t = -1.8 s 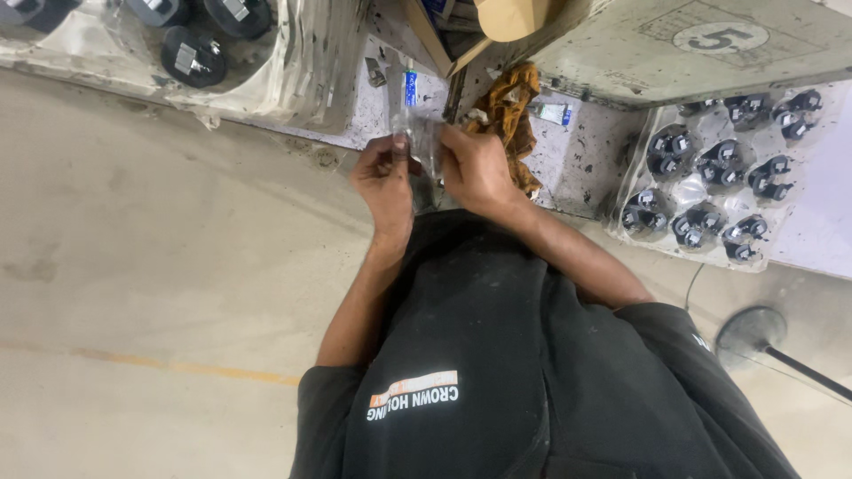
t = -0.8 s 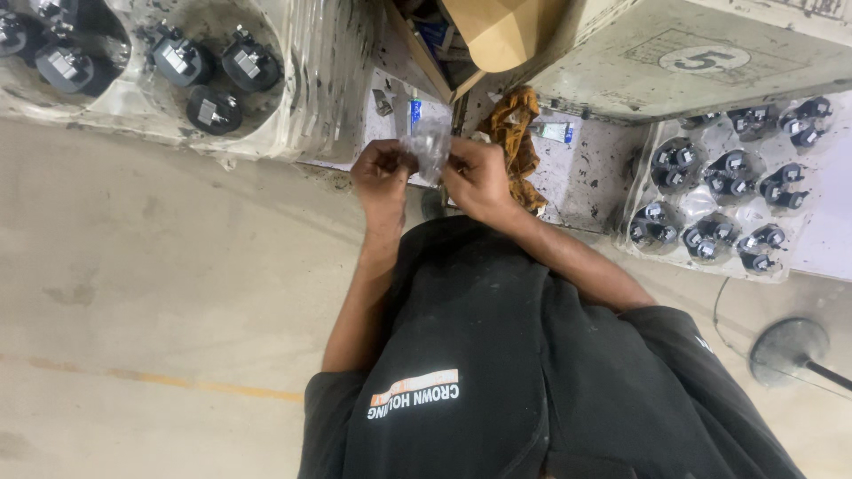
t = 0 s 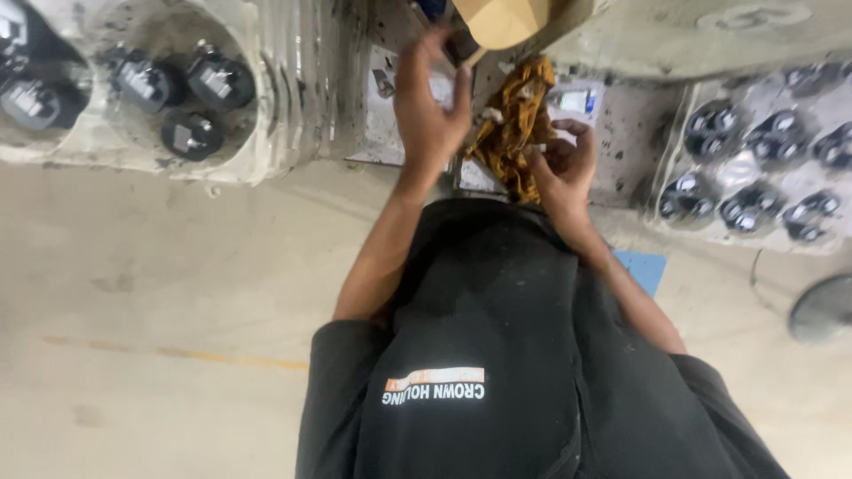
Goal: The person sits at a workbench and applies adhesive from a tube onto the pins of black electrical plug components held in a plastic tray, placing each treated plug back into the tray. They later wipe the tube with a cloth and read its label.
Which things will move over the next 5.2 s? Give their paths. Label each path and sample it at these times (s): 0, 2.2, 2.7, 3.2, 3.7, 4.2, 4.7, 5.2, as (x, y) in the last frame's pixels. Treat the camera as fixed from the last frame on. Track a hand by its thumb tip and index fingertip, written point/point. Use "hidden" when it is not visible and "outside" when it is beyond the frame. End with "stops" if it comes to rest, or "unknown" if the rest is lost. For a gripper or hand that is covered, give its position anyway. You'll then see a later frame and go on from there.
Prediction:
clear plastic nozzle: hidden (441, 206) (430, 203) (442, 199) (483, 168) stops
small metal blade: (383, 84) (383, 84) (383, 84) (448, 130) (509, 173) (501, 169) stops
left hand: (467, 70)/(446, 39) (437, 206)/(425, 192) (428, 213)/(413, 198) (440, 205)/(429, 197) (485, 173)/(484, 165) stops

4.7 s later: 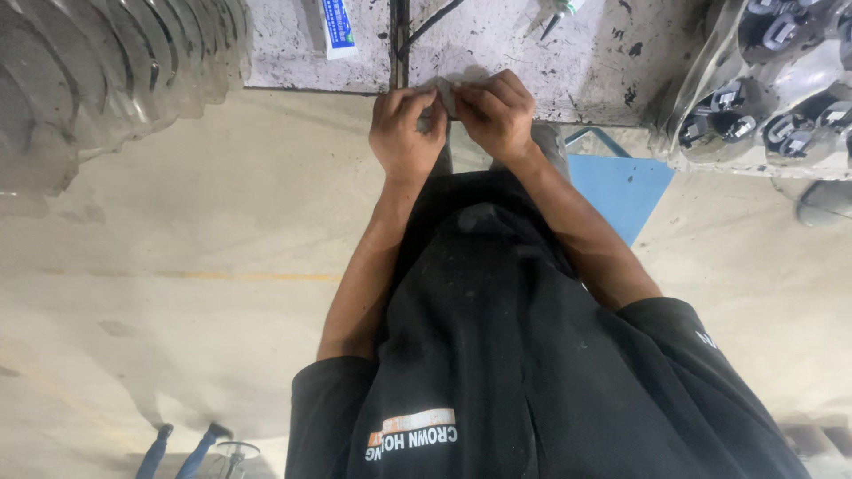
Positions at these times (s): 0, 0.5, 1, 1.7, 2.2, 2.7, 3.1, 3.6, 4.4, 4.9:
clear plastic nozzle: (438, 93) (439, 93) (440, 92) (440, 93) (441, 93) (442, 95) (443, 90) (440, 91) (443, 154) (414, 171)
small metal blade: (454, 92) (457, 90) (458, 90) (456, 90) (457, 91) (455, 93) (455, 90) (468, 92) (458, 45) (458, 45)
left hand: (437, 100)/(434, 95) (438, 97)/(433, 96) (437, 97)/(432, 96) (436, 97)/(433, 96) (435, 97)/(432, 96) (435, 99)/(430, 99) (433, 98)/(430, 98) (436, 98)/(433, 93) (404, 161)/(417, 155) (398, 171)/(378, 156)
right hand: (459, 93)/(464, 92) (459, 91)/(463, 91) (460, 92)/(462, 91) (460, 91)/(464, 90) (459, 92)/(464, 94) (459, 91)/(462, 98) (459, 87)/(459, 93) (469, 93)/(473, 94) (466, 146)/(464, 143) (442, 162)/(442, 155)

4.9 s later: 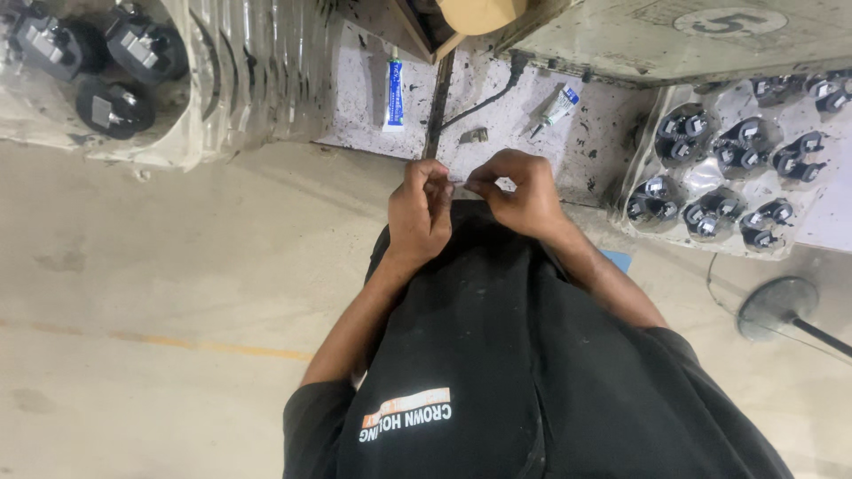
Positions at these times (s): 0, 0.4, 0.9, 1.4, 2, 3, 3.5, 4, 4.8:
blue and white adhesive tube: (394, 93) (394, 93) (394, 93) (394, 75) (484, 157) (718, 253) (660, 271) (608, 304) (595, 291)
clear plastic nozzle: (458, 185) (435, 192) (411, 163) hidden hidden hidden hidden hidden hidden
small white tube cap: (394, 52) (394, 52) (394, 52) (426, 92) (470, 145) (710, 237) (655, 266) (603, 304) hidden
left hand: (449, 182)/(440, 168) (422, 175)/(417, 163) (408, 170)/(410, 156) (410, 78)/(371, 43) (506, 166)/(472, 149) (710, 237)/(721, 242) (649, 267)/(656, 270) (598, 306)/(603, 310) (581, 287)/(578, 291)
right hand: (475, 185)/(477, 178) (459, 205)/(445, 196) (460, 122)/(456, 118) (442, 159)/(441, 133) (486, 182)/(497, 131) (747, 245)/(718, 264) (672, 282)/(671, 258) (612, 313)/(604, 310) (593, 303)/(592, 285)

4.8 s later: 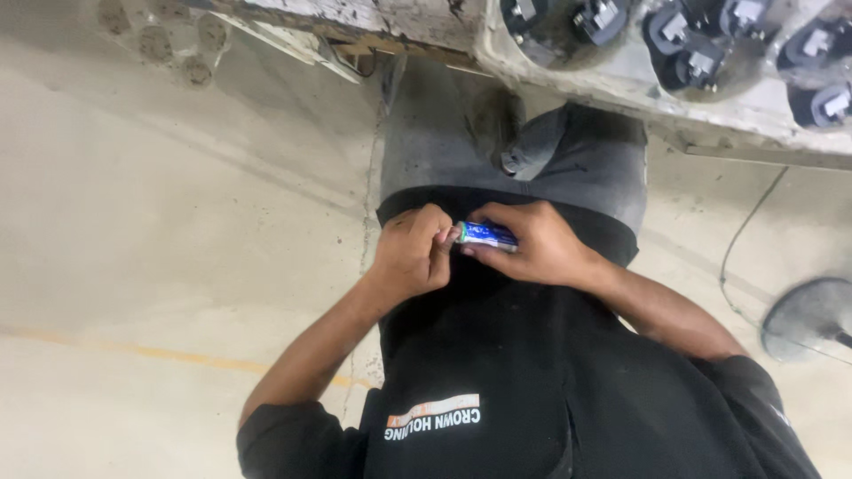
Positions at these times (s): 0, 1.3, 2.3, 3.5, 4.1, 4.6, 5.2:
blue and white adhesive tube: (486, 236) (541, 176) (706, 256) (653, 273) (648, 245) (658, 245) (637, 260)
clear plastic nozzle: hidden hidden (597, 211) (569, 213) (543, 205) (542, 213) (549, 222)
left hand: (451, 222)/(439, 228) (275, 98)/(264, 84) (599, 216)/(595, 197) (582, 225)/(565, 179) (567, 216)/(526, 166) (567, 218)/(520, 178) (575, 231)/(527, 185)
right hand: (471, 254)/(472, 219) (507, 194)/(531, 166) (622, 242)/(672, 210) (613, 232)/(564, 244) (586, 253)/(616, 210) (597, 245)/(648, 217) (594, 251)/(584, 226)

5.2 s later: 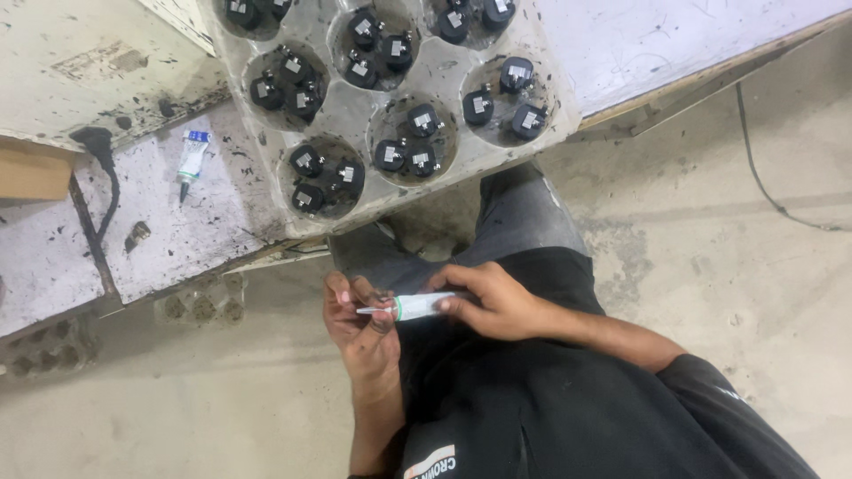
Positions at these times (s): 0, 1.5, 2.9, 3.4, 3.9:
blue and white adhesive tube: (426, 306) (451, 278) (450, 224) stops
clear plastic nozzle: (374, 310) (433, 271) (429, 211) stops
left hand: (387, 308)/(351, 295) (429, 338)/(376, 322) unknown
right hand: (438, 306)/(426, 291) (459, 292)/(436, 275) (440, 233)/(445, 231) stops

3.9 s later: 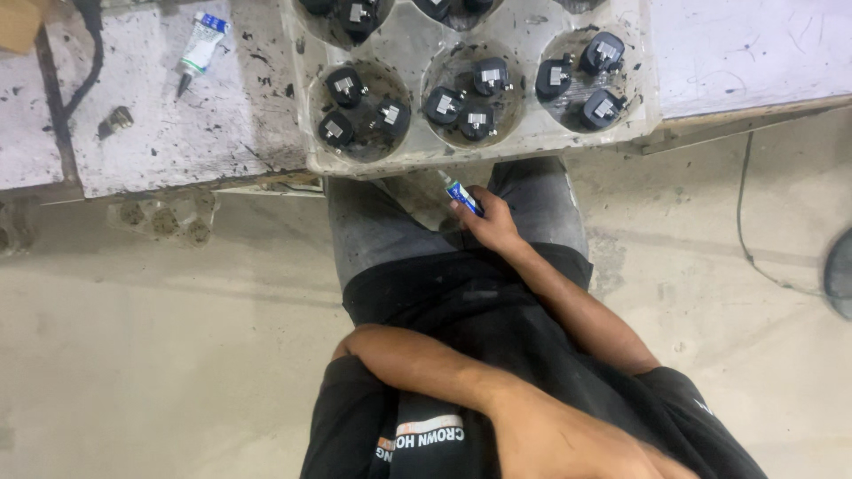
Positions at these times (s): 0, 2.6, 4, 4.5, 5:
blue and white adhesive tube: (465, 198) (269, 81) stops
clear plastic nozzle: (445, 178) (209, 86) stops
right hand: (454, 205)/(458, 202) (337, 6)/outside (395, 187)/(396, 177) (379, 193)/(378, 186) (395, 214)/(392, 207)

